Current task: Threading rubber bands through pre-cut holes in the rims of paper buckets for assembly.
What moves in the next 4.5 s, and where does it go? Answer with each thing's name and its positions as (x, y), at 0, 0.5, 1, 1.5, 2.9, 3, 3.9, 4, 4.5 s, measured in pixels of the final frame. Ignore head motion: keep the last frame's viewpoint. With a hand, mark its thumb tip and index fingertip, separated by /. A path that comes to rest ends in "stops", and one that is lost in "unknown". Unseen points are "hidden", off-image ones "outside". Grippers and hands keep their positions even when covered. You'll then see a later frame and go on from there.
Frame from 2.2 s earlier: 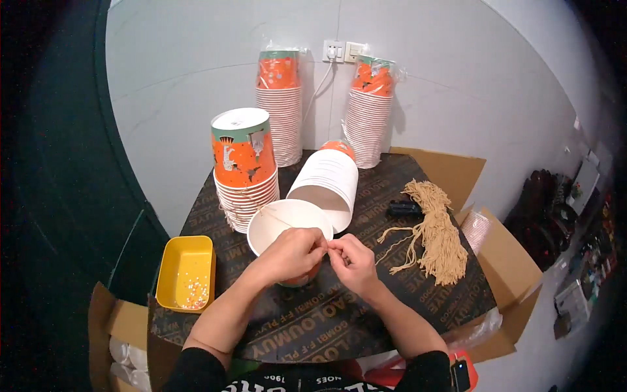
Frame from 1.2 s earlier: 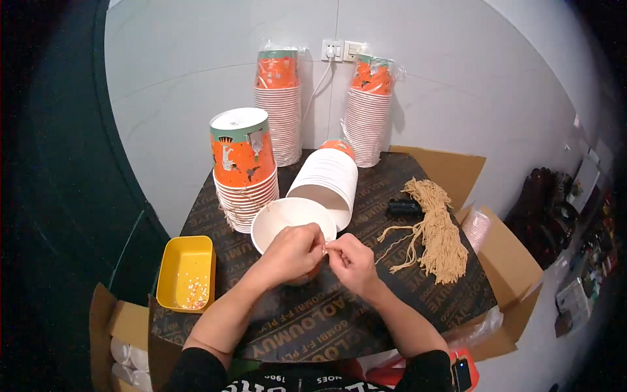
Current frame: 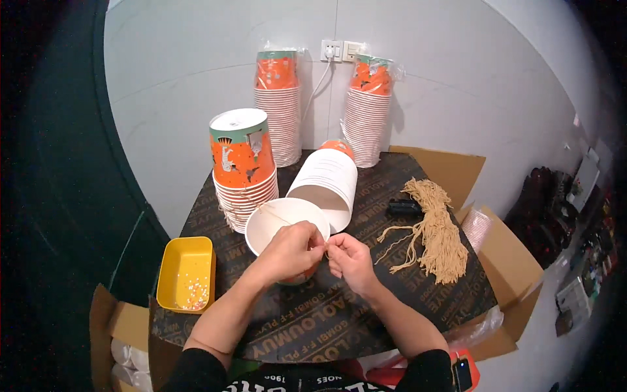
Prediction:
orange printed paper bucket: (287, 236) (287, 236) (289, 235) (293, 238) (185, 113) (200, 103) (240, 146) stops
tan string handle: (287, 221) (291, 221) (299, 219) (303, 222) (182, 175) (195, 170) hidden hidden hidden
left hand: (320, 246)/(315, 247) (319, 242)/(315, 243) (314, 244)/(310, 245) (277, 237)/(265, 240) (185, 148)/(167, 87) (199, 140)/(188, 76) (284, 180)/(284, 162) (289, 195)/(288, 182) (290, 200)/(286, 200)
right hand: (330, 246)/(324, 247) (344, 239)/(340, 238) (346, 240)/(344, 242) (326, 257)/(324, 244) (334, 289)/(338, 288) (332, 290)/(335, 289) (335, 287)/(336, 284) (338, 281)/(338, 278) (345, 223)/(355, 216)

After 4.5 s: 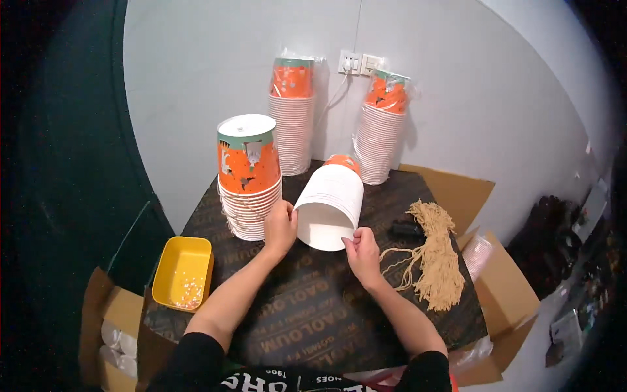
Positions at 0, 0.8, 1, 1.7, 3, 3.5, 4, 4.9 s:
orange printed paper bucket: (326, 221) (328, 218) (323, 227) (299, 264) (290, 268) stops
nested stack of white-rimmed paper buckets: (330, 198) (328, 180) (326, 181) (336, 197) stops
tan string handle: (394, 266) (394, 266) (394, 266) (394, 266) (388, 272) (385, 284) stops
left hand: (294, 211)/(289, 212) (295, 218)/(290, 219) (294, 220)/(291, 215) (276, 240)/(266, 221) (255, 260)/(261, 257) (262, 265)/(266, 261) (279, 271)/(284, 266) (305, 305)/(319, 289)
right hand: (345, 240)/(356, 234) (358, 224)/(363, 224) (356, 229)/(359, 233) (351, 254)/(330, 281) (340, 297)/(344, 294) (325, 298)/(329, 298) (323, 295)/(326, 294) (324, 304)/(327, 303)

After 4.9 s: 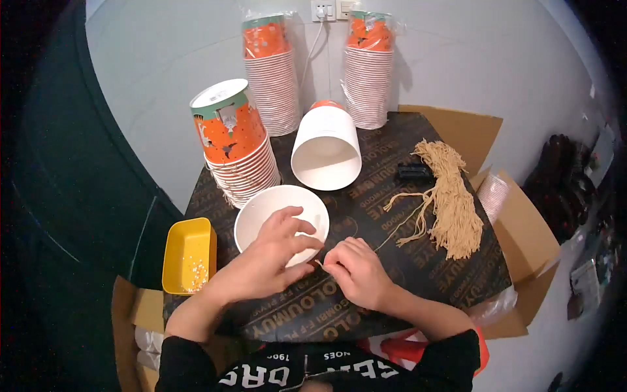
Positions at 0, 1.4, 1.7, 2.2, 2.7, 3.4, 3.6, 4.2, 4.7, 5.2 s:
tan string handle: (391, 234) (391, 241) (390, 240) (389, 242) (388, 243) (332, 241) (398, 244) (389, 247) (325, 244) (321, 247)
left hand: (307, 270)/(319, 250) (299, 241)/(298, 238) (300, 246)/(308, 234) (309, 252)/(313, 248) (306, 238)/(307, 245) (321, 247)/(319, 246) (322, 248)/(320, 248) (319, 245)/(315, 245) (318, 244)/(312, 244) (314, 251)/(310, 248)
right hand: (329, 265)/(332, 265) (329, 256)/(331, 256) (324, 254)/(327, 252) (322, 254)/(325, 251) (325, 259)/(325, 257) (346, 236)/(334, 240) (338, 239)/(327, 238) (329, 248)/(328, 240) (332, 248)/(335, 244) (334, 249)/(328, 240)

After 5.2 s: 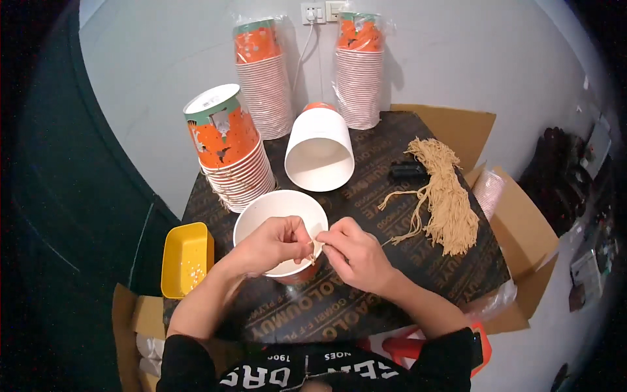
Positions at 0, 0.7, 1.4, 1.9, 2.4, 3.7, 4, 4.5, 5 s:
tan string handle: (315, 247) (319, 249) (318, 249) (331, 239) (326, 244) (318, 249) (315, 250) stops
right hand: (330, 249)/(323, 240) (326, 251)/(322, 244) (322, 247)/(318, 253) (324, 261)/(327, 257) (326, 267)/(326, 260) (325, 248)/(326, 248) (319, 242)/(322, 241) (318, 245)/(316, 241) (317, 251)/(317, 247)

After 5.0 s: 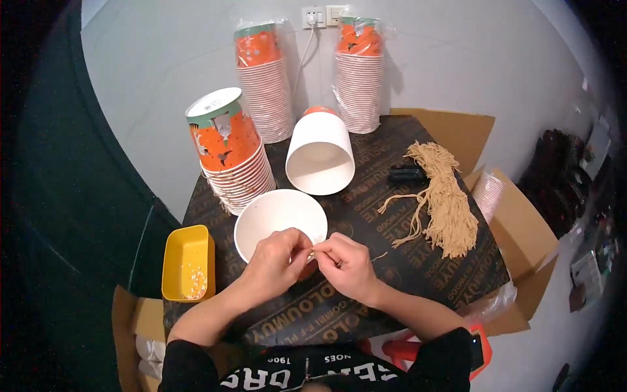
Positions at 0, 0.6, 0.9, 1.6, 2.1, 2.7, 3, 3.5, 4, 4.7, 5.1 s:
orange printed paper bucket: (281, 233) (284, 233) (286, 233) (284, 234) (304, 269) (272, 239) (277, 217) stops
tan string handle: (312, 254) (315, 253) (316, 256) (326, 257) (322, 239) (318, 218) (304, 210) (316, 209) (326, 208) stops
left hand: (307, 253)/(303, 249) (310, 259)/(305, 255) (309, 255)/(305, 253) (302, 257)/(300, 256) (242, 282)/(264, 270) (267, 280)/(270, 275) (292, 248)/(289, 242) (328, 270)/(326, 249) (319, 275)/(317, 276) (318, 276)/(312, 270) (317, 271)/(312, 265)
right hand: (317, 254)/(317, 250) (319, 249)/(317, 251) (322, 250)/(321, 247) (335, 262)/(331, 240) (339, 250)/(348, 256) (339, 233)/(344, 234) (320, 225)/(317, 239) (336, 218)/(330, 231) (338, 230)/(332, 230) (319, 265)/(313, 256) (326, 261)/(324, 255)

